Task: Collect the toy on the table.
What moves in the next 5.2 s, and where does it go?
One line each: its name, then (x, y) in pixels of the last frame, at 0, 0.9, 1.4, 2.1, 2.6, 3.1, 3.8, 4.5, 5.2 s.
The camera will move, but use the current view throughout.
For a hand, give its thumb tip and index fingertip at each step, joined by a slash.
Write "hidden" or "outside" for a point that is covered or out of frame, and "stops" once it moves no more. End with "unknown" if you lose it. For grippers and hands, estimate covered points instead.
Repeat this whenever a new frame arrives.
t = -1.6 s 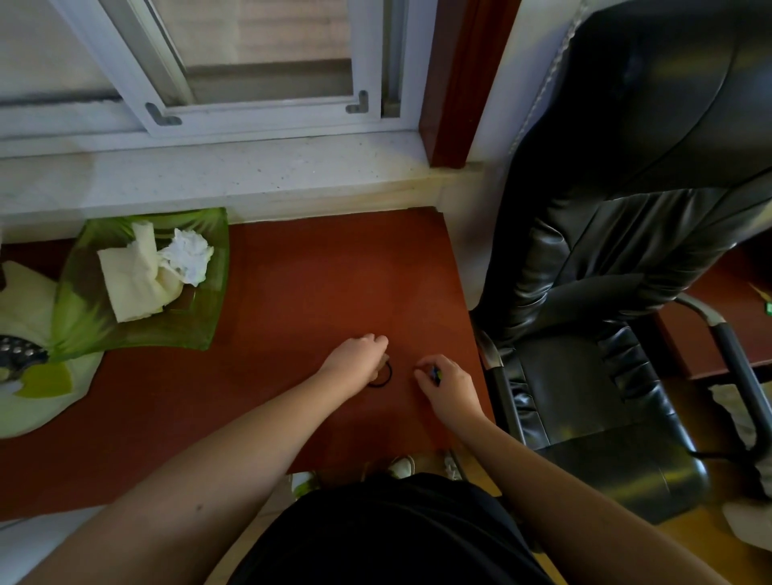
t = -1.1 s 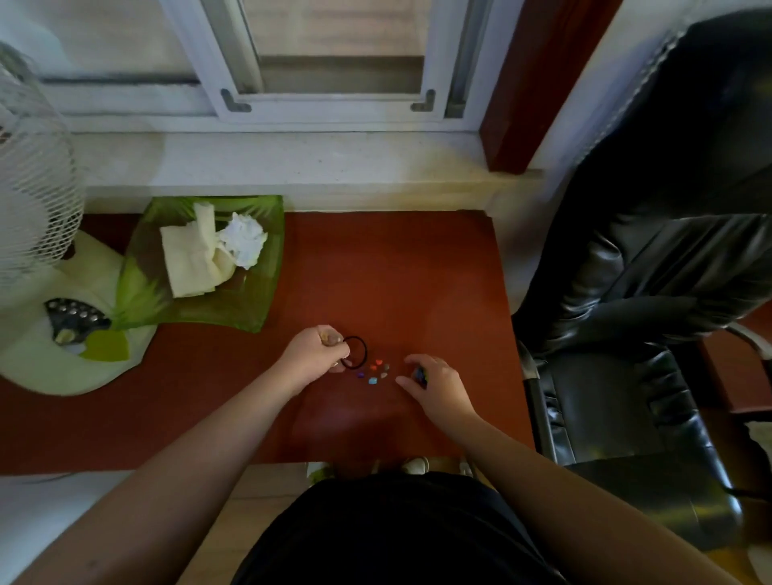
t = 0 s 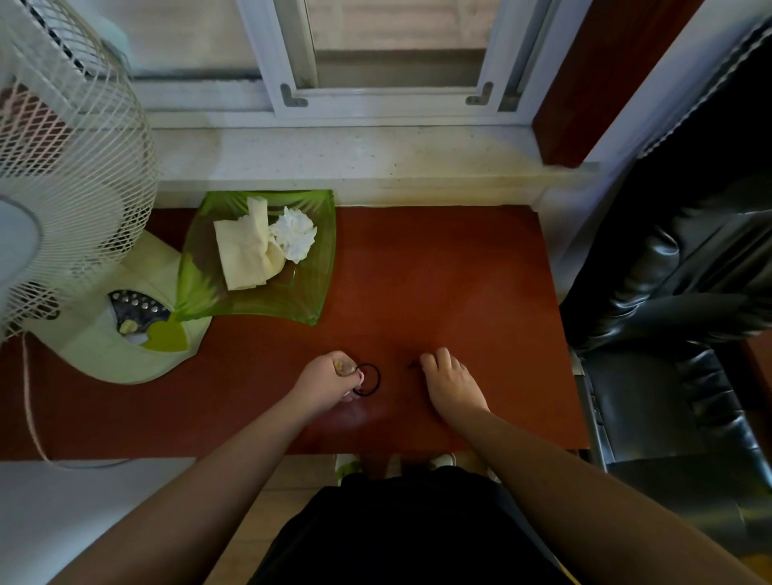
right hand: (434, 381)/(430, 369) (468, 339)/(465, 341) (457, 342)/(456, 361) (439, 370)/(445, 360) (458, 352)/(458, 359) (436, 351)/(445, 340) (458, 326)/(456, 345) (426, 341)/(435, 345) (425, 340)/(427, 348)

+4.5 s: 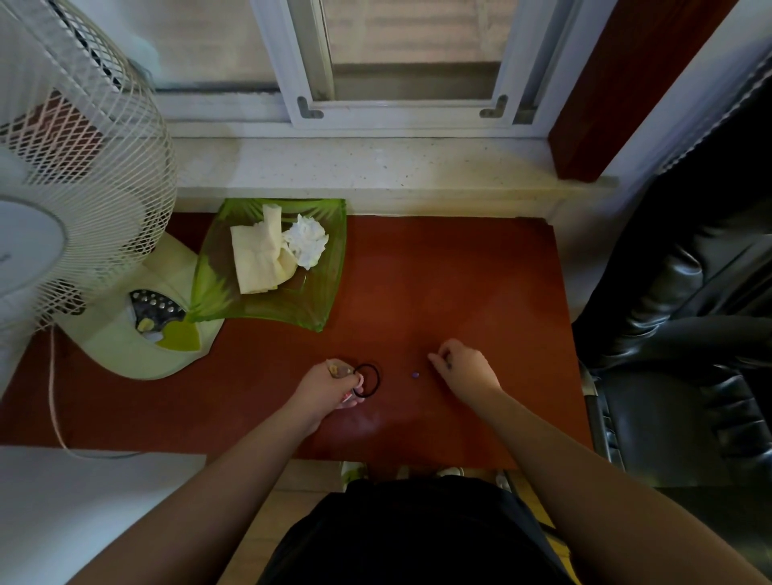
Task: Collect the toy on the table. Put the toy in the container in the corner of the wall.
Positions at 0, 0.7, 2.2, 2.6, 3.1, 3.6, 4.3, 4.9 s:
black hair tie with pink and beige hair accessories: (359, 380) (361, 381) (246, 421) (198, 496) outside outside outside outside
bunch of small blue and green toy pieces: hidden hidden (338, 393) (291, 414) (199, 491) outside outside (136, 570)
left hand: (360, 378)/(358, 377) (362, 377)/(358, 376) (243, 419)/(241, 418) (199, 493)/(194, 494) outside outside outside outside
right hand: (431, 352)/(441, 357) (429, 351)/(432, 360) (327, 368)/(322, 383) (270, 396)/(270, 412) (166, 490)/(169, 499) outside outside (111, 581)/outside

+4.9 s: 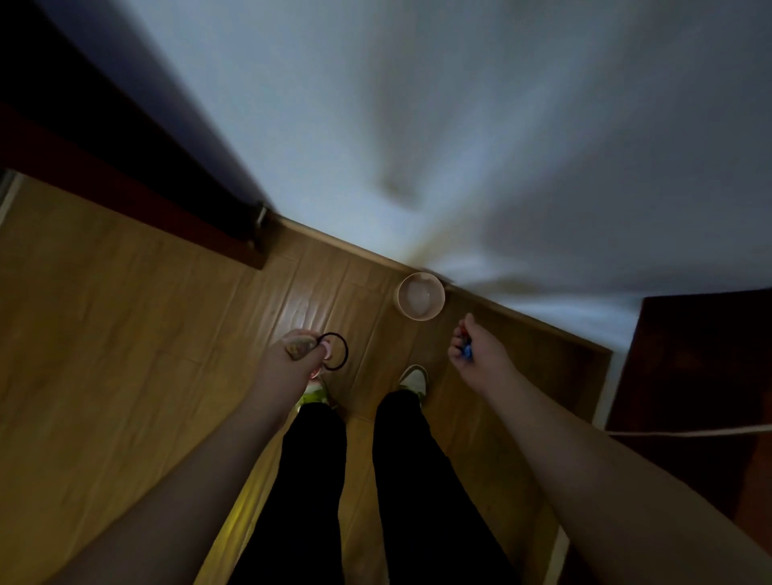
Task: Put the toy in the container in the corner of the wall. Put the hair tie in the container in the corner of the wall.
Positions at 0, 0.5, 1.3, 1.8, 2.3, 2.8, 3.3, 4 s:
black hair tie with pink and beige hair accessories: (324, 351) (341, 341) (334, 345) (336, 334) (340, 335) (278, 326) (37, 467) outside
bunch of small blue and green toy pieces: (467, 350) (422, 317) (412, 308) (413, 306) (405, 297) hidden hidden hidden
left hand: (328, 346)/(325, 345) (344, 336)/(346, 342) (336, 342)/(338, 343) (339, 331)/(341, 333) (343, 331)/(344, 336) (278, 320)/(283, 329) (35, 454)/(55, 470) outside
right hand: (463, 320)/(454, 326) (419, 300)/(418, 304) (404, 298)/(410, 295) (405, 294)/(417, 294) (415, 299)/(421, 301) (382, 297)/(376, 293) (308, 334)/(299, 331) outside

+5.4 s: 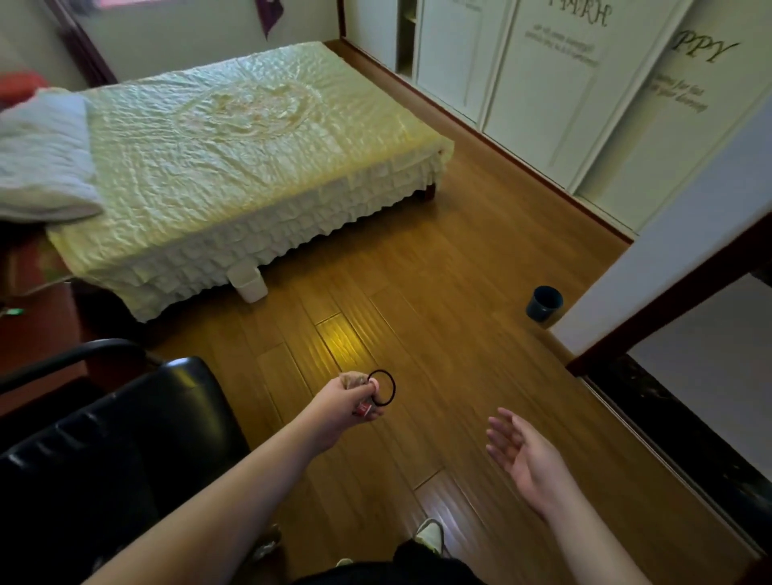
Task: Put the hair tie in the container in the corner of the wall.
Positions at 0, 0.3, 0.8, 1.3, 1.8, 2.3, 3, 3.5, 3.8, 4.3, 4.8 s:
black hair tie with pink and beige hair accessories: (375, 388) (356, 363) (281, 300) (229, 262) (233, 226) (236, 196) (291, 144) (377, 142) (421, 145) (482, 136) (535, 164)
left hand: (378, 384)/(381, 391) (361, 359)/(359, 359) (284, 303)/(286, 298) (233, 264)/(235, 263) (234, 224)/(237, 225) (237, 194)/(241, 196) (291, 143)/(293, 144) (379, 142)/(380, 145) (422, 144)/(422, 149) (486, 139)/(478, 141) (534, 169)/(529, 165)
right hand: (512, 420)/(495, 413) (492, 357)/(477, 354) (391, 284)/(378, 285) (333, 236)/(324, 239) (322, 204)/(314, 209) (308, 171)/(303, 178) (348, 147)/(344, 152) (426, 156)/(421, 159) (462, 163)/(456, 163) (516, 166)/(511, 168) (558, 203)/(552, 201)

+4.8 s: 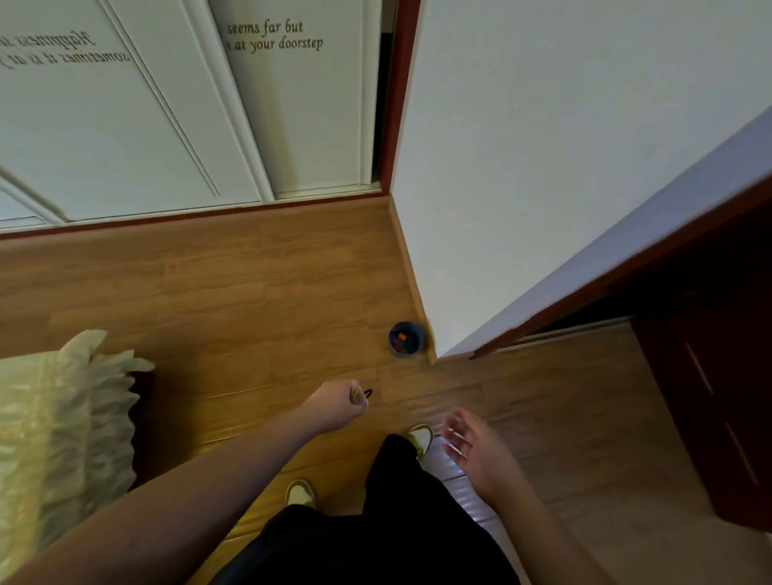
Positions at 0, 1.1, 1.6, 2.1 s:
black hair tie with pink and beige hair accessories: (362, 394) (396, 342) (402, 338) (406, 338)
left hand: (370, 401)/(364, 410) (396, 346)/(398, 345) (403, 342)/(404, 340) (406, 346)/(403, 331)
right hand: (462, 415)/(448, 415) (433, 351)/(430, 349) (436, 363)/(431, 358) (430, 347)/(427, 361)

